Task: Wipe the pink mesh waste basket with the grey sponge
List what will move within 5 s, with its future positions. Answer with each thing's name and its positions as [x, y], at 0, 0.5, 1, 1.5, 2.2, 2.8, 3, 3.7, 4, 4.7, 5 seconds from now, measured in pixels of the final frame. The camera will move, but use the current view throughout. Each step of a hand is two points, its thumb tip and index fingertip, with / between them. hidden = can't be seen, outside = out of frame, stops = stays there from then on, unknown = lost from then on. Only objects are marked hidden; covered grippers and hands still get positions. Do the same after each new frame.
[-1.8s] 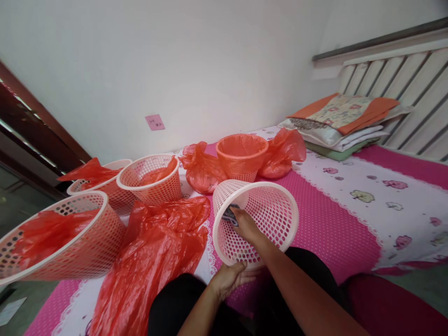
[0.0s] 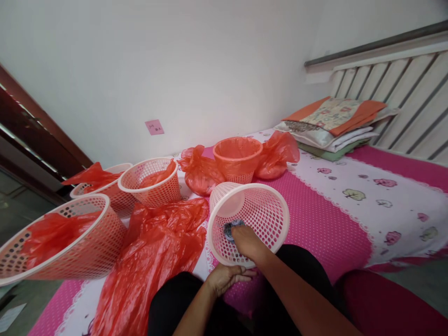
grey sponge: [234, 230] [233, 234] [243, 247] [249, 257] [240, 242] [241, 246] [236, 254] [238, 234] [242, 213] [243, 214] [236, 203]
left hand: [247, 270]/[251, 262] [247, 270]/[251, 261] [248, 274]/[252, 265] [249, 275]/[251, 266] [248, 266]/[250, 256] [245, 261]/[247, 259] [244, 256]/[248, 250] [242, 257]/[237, 258] [240, 258]/[240, 255] [244, 260]/[249, 256] [244, 259]/[249, 254]
right hand: [239, 240]/[233, 238] [242, 238]/[237, 236] [247, 249]/[241, 247] [249, 257]/[244, 255] [247, 238]/[235, 230] [242, 239]/[233, 234] [238, 250]/[231, 247] [242, 227]/[238, 225] [243, 213]/[243, 208] [245, 216]/[243, 206] [243, 212]/[236, 203]

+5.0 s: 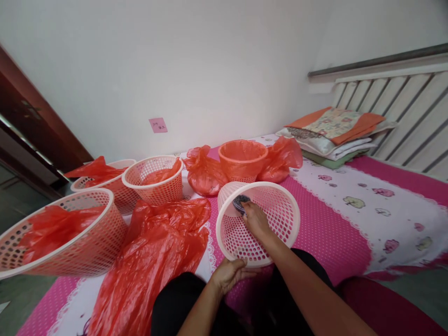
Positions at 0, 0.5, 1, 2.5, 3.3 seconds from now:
grey sponge: [241, 204] [233, 215] [234, 221] [245, 254] [266, 292]
left hand: [249, 261]/[253, 256] [250, 261]/[255, 255] [252, 265]/[255, 256] [253, 280]/[255, 261] [251, 267]/[252, 262]
right hand: [247, 214]/[240, 205] [236, 220]/[232, 218] [236, 224]/[234, 226] [259, 270]/[245, 261] [269, 275]/[255, 272]

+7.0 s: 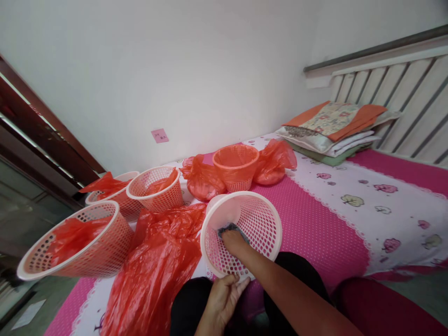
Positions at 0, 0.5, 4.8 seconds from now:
grey sponge: [230, 232] [232, 237] [227, 217]
left hand: [240, 278]/[238, 266] [240, 280]/[237, 259] [238, 260]/[237, 266]
right hand: [223, 241]/[224, 240] [231, 244]/[227, 245] [230, 223]/[225, 212]

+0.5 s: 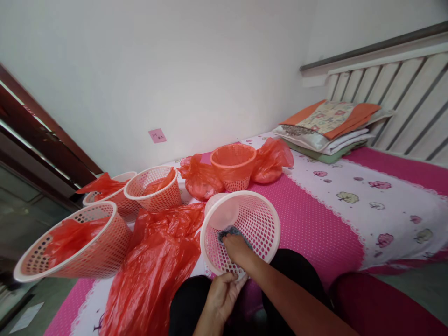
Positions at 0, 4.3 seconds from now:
grey sponge: [230, 235] [225, 216]
left hand: [238, 277]/[235, 257] [235, 258]/[235, 264]
right hand: [229, 243]/[225, 243] [228, 221]/[223, 211]

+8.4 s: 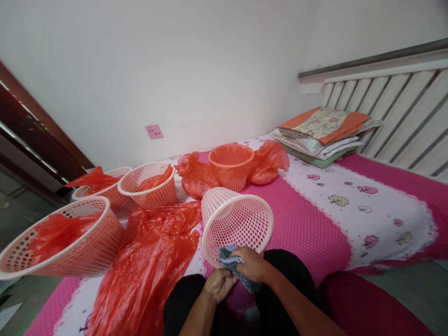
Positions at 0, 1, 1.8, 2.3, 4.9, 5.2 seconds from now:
grey sponge: [237, 265] [238, 301] [231, 295] [236, 256] hidden hidden
left hand: [234, 277]/[237, 257] [236, 261]/[241, 257] [233, 266]/[236, 260] [231, 256]/[237, 253] [235, 264]/[236, 262] [234, 268]/[236, 260]
right hand: [240, 267]/[232, 268] [239, 280]/[226, 282] [234, 276]/[225, 278] [241, 249]/[231, 242] unknown

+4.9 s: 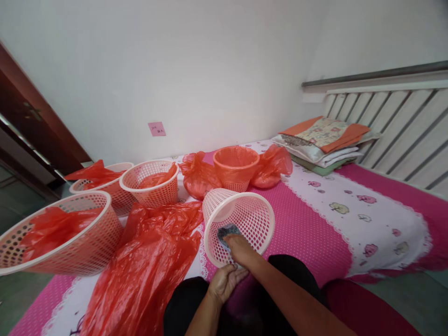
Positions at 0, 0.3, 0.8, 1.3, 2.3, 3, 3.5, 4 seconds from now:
pink mesh waste basket: [237, 228] [238, 228] [238, 226] [239, 227] hidden [207, 217] [216, 222] [219, 222]
grey sponge: hidden hidden [231, 252] [231, 250] [244, 290] [238, 296] [238, 298] [242, 285]

